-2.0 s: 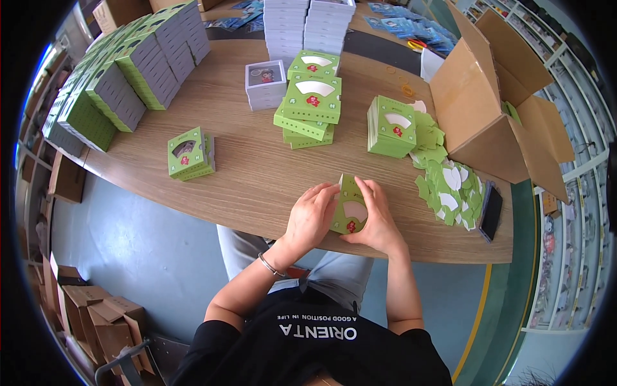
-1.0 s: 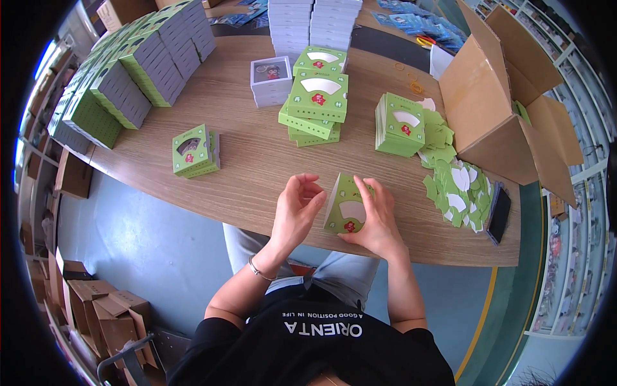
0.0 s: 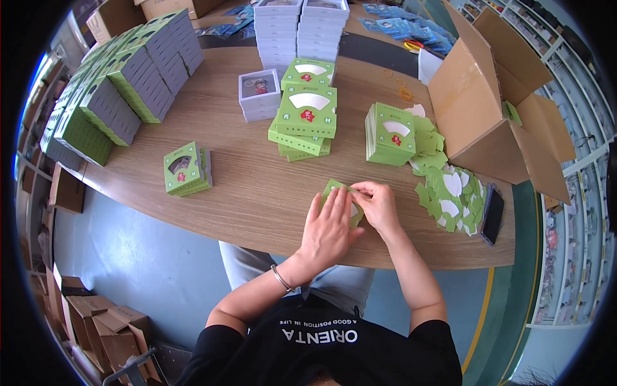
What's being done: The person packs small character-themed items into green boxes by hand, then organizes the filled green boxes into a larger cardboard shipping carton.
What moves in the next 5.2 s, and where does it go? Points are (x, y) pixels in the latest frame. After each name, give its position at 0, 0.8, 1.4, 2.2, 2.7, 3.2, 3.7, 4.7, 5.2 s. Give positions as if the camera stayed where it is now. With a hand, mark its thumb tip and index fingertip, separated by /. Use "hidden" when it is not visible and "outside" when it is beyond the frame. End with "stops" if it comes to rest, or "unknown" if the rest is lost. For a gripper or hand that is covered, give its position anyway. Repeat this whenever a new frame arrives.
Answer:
green box sleeve with fan window: (342, 201) (295, 190) (294, 193) (294, 193) (294, 193) (294, 193) hidden hidden hidden
green box sleeve with fan window: (395, 131) (399, 131) (367, 219) (355, 233) (357, 210) (360, 208) (298, 184) (303, 179) (303, 179)
green box sleeve with fan window: hidden hidden (394, 136) (394, 136) (394, 136) (388, 135) (397, 142) (361, 233) (371, 227)
left hand: (357, 227)/(344, 189) (328, 193)/(323, 167) (345, 213)/(352, 196) (355, 221)/(353, 219) (375, 231)/(364, 194) (363, 237)/(376, 210) (318, 213)/(319, 178) (363, 230)/(362, 229) (370, 215)/(368, 212)
right hand: (350, 193)/(349, 187) (397, 162)/(391, 103) (356, 249)/(375, 187) (357, 226)/(362, 197) (368, 196)/(366, 194) (389, 166)/(392, 111) (389, 177)/(398, 119) (354, 259)/(372, 206) (377, 213)/(381, 201)

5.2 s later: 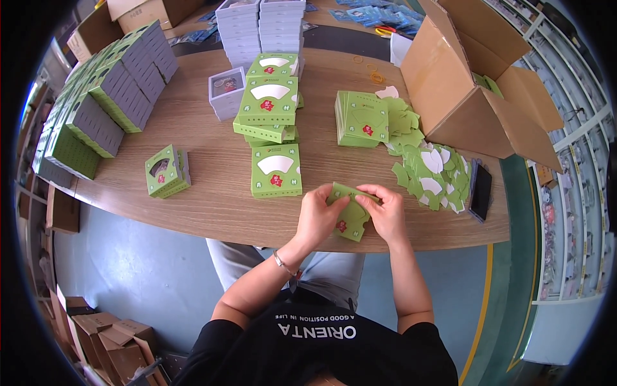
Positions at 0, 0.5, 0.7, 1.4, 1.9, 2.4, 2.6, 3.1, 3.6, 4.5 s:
green box sleeve with fan window: (349, 211) (353, 198) (355, 194) (353, 200) (347, 195) (280, 167) (284, 165) (277, 164) stops
green box sleeve with fan window: (365, 118) (365, 118) (365, 118) (365, 118) (365, 118) (362, 118) (364, 118) (364, 195) (351, 209) (348, 195)
fan-shaped paper cutout: hidden hidden hidden (355, 192) (388, 183) hidden hidden hidden hidden hidden
left hand: (347, 199)/(346, 197) (368, 214)/(354, 176) (363, 204)/(350, 170) (347, 207)/(345, 172) (333, 203)/(334, 173) (271, 160)/(267, 149) (271, 161)/(264, 146) (340, 199)/(344, 177) (341, 210)/(343, 204) (372, 220)/(360, 182)
right hand: (354, 196)/(357, 184) (364, 178)/(362, 173) (365, 186)/(364, 173) (355, 203)/(358, 183) (381, 184)/(388, 179) (370, 145)/(371, 93) (369, 147)/(360, 92) (357, 228)/(373, 161) (347, 238)/(358, 184) (363, 181)/(363, 177)

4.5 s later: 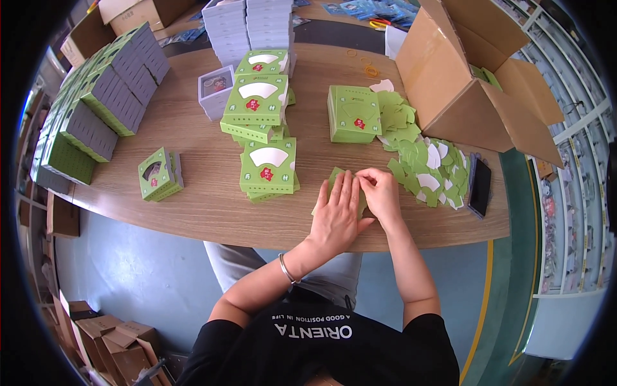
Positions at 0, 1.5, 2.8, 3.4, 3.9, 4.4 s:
green box sleeve with fan window: (342, 193) (334, 198) (293, 199) (311, 202) (238, 217) (235, 237)
white display case with character keychain: (216, 83) (216, 83) (216, 83) (213, 93) (185, 205) (217, 228)
left hand: (368, 218)/(354, 180) (320, 210)/(321, 184) (265, 198)/(264, 168) (209, 123)/(191, 78) (188, 239)/(152, 170) (236, 276)/(195, 183)
right hand: (358, 178)/(358, 174) (365, 197)/(380, 175) (305, 243)/(333, 176) (324, 246)/(354, 175) (256, 257)/(268, 187) (279, 272)/(294, 182)

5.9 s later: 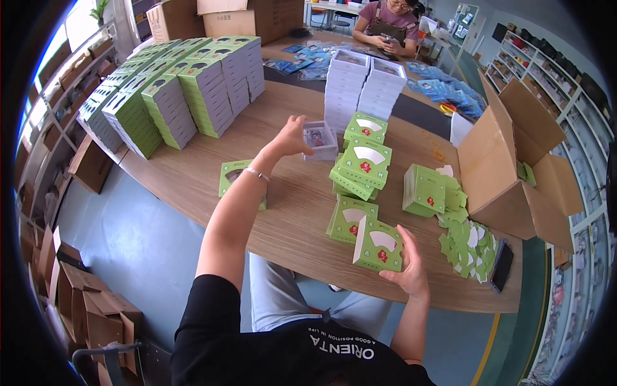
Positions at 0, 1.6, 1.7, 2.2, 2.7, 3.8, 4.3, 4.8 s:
green box sleeve with fan window: (379, 245) (321, 257) (309, 254) (237, 173) stops
green box sleeve with fan window: (367, 161) (367, 161) (367, 161) (368, 162) (395, 165) (357, 229) (364, 237) (347, 241)
white display case with character keychain: (319, 137) (321, 250) (312, 248) hidden hidden hidden hidden hidden
white display case with character keychain: hidden (321, 141) (321, 141) (321, 141) (321, 141) (308, 207) (318, 224) (321, 237)
left hand: (311, 154)/(304, 117) (315, 290)/(316, 213) (304, 281)/(309, 211) (235, 199)/(232, 146) (288, 168)/(285, 110) (282, 228)/(300, 169) (297, 250)/(316, 188) (317, 278)/(317, 193)
right hand: (376, 276)/(398, 226) (330, 275)/(351, 224) (314, 273)/(337, 221) (362, 188)/(384, 140) (386, 194)/(416, 151) (343, 256)/(385, 210) (351, 270)/(382, 213) (355, 264)/(366, 214)

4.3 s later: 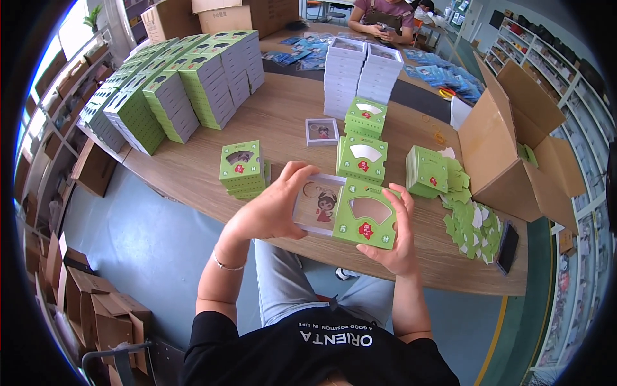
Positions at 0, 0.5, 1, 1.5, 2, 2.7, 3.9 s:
green box sleeve with fan window: (367, 215) (351, 219) (254, 162) (235, 153) (235, 153) (235, 153) hidden
green box sleeve with fan window: (363, 158) (363, 158) (363, 158) (381, 155) (384, 194) (375, 217) (240, 150)
white display case with character keychain: (321, 205) (324, 218) (251, 159) hidden hidden hidden hidden
white display case with character keychain: (322, 131) (322, 131) (322, 131) (322, 131) (310, 133) (327, 210) hidden
left hand: (302, 232)/(318, 169) (323, 259)/(319, 173) (258, 198)/(244, 129) (299, 145)/(306, 109) (303, 155)/(300, 121) (308, 240)/(332, 178) (299, 106)/(285, 55)
right hand: (356, 249)/(384, 191) (360, 242)/(368, 193) (347, 201)/(378, 144) (377, 186)/(399, 142) (380, 227)/(408, 181) (367, 254)/(391, 194) (409, 203)/(407, 182)

